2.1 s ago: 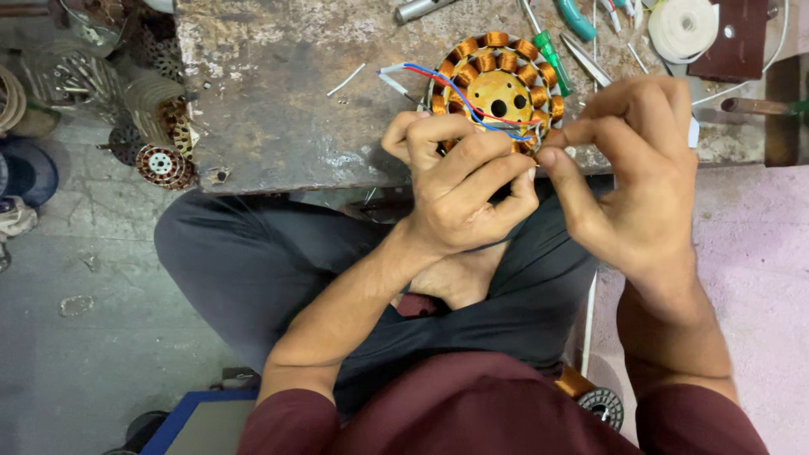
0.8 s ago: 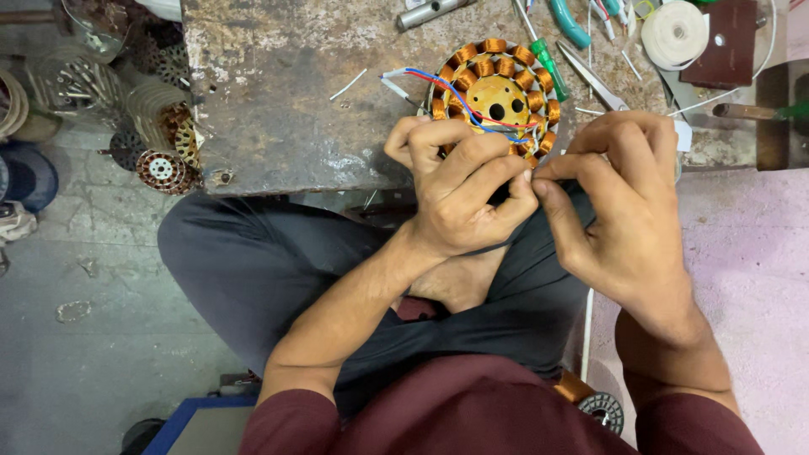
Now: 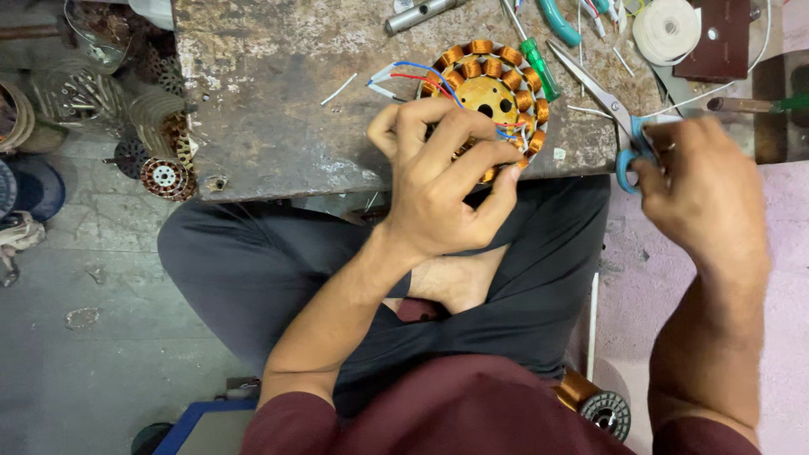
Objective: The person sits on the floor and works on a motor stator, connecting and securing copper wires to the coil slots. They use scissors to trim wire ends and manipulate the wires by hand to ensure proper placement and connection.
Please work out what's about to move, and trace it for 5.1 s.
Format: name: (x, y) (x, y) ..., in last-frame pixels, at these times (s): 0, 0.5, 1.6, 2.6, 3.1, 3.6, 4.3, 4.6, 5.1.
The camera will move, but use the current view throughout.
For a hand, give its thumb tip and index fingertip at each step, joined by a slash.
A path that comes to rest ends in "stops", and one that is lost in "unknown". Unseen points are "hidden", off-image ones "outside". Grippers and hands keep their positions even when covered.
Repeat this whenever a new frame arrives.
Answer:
copper-wound motor stator with red and blue leads: (484, 104) (481, 112) (496, 122) (490, 109) (480, 106) stops
blue-handled scissors: (618, 109) (664, 173) (528, 281) (614, 112) stops
left hand: (513, 169)/(510, 161) (507, 170)/(501, 161) (515, 166)/(513, 152) (516, 174)/(510, 164) (498, 176)/(495, 161) (502, 171)/(496, 159) (501, 166)/(497, 157) stops
right hand: (643, 161)/(659, 135) (645, 256)/(634, 225) (604, 322)/(538, 338) (642, 161)/(630, 141) (535, 162)/(511, 158) (524, 163)/(538, 143) (524, 167)/(527, 160) (528, 154)/(528, 154) (526, 160)/(531, 154)

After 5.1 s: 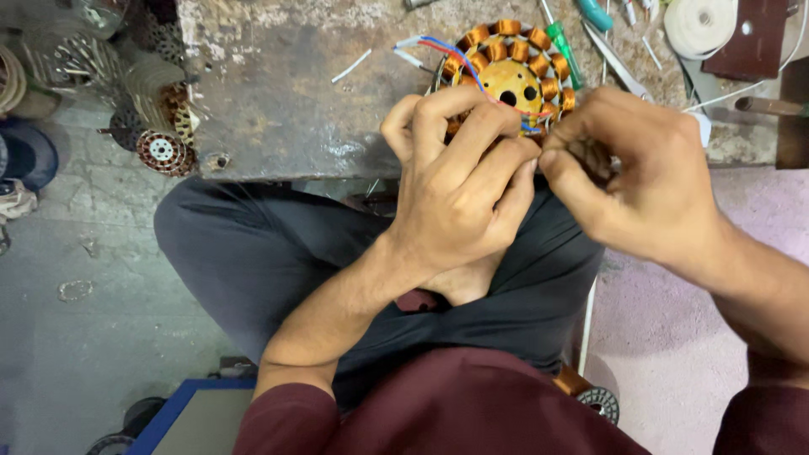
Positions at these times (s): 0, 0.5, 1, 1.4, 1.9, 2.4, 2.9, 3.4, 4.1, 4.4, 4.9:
copper-wound motor stator with red and blue leads: (506, 88) (544, 101) (575, 109) (575, 109) (571, 103) (556, 98) (575, 101) (575, 96) (575, 110) (586, 117) (582, 117)
left hand: (531, 162)/(528, 149) (570, 193)/(577, 85) (589, 222)/(642, 9) (556, 204)/outside (568, 178)/outside (476, 172)/(692, 42) (584, 196)/(568, 122) (588, 146)/(578, 126) (591, 153)/(580, 128) (580, 117)/(570, 112) (557, 119)/(557, 110)
right hand: (553, 156)/(560, 149) outside/(752, 148) (463, 287)/(450, 260) (457, 275)/(445, 257) (455, 271)/(443, 250) (455, 270)/(444, 250) (517, 250)/(514, 235) (616, 104)/(597, 83) (654, 117)/(674, 75) (701, 50)/(712, 37) (594, 121)/(605, 117)

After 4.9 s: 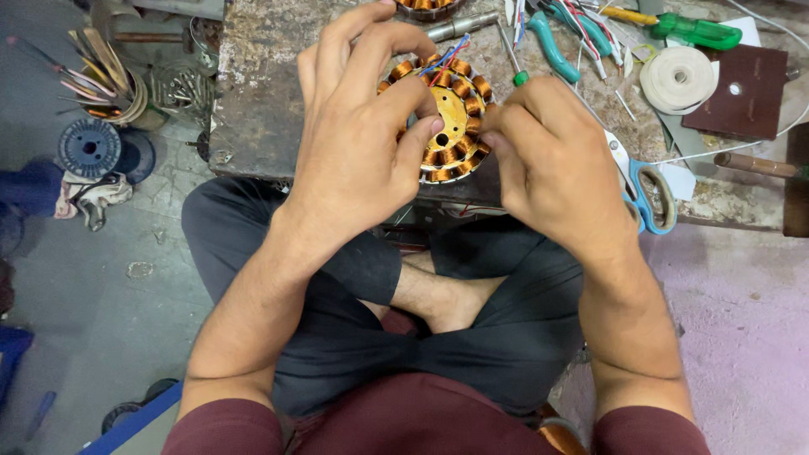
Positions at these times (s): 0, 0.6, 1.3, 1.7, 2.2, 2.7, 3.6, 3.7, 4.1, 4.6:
copper-wound motor stator with red and blue leads: (435, 121) (440, 125) (424, 130) (413, 134) (423, 131) (427, 130) (434, 124) (435, 123) (430, 128) (412, 132)
left hand: (436, 129)/(424, 118) (456, 98)/(460, 89) (449, 108)/(449, 78) (429, 147)/(442, 133) (447, 173)/(439, 155) (444, 180)/(439, 161) (448, 166)/(429, 150) (450, 147)/(427, 137) (458, 107)/(452, 82) (436, 131)/(443, 103)
right hand: (495, 139)/(495, 133) (475, 188)/(475, 174) (450, 188)/(427, 169) (470, 173)/(434, 133) (485, 129)/(474, 112) (501, 161)/(477, 150) (513, 147)/(492, 128) (521, 159)/(499, 137) (488, 201)/(471, 180) (458, 161)/(441, 141)

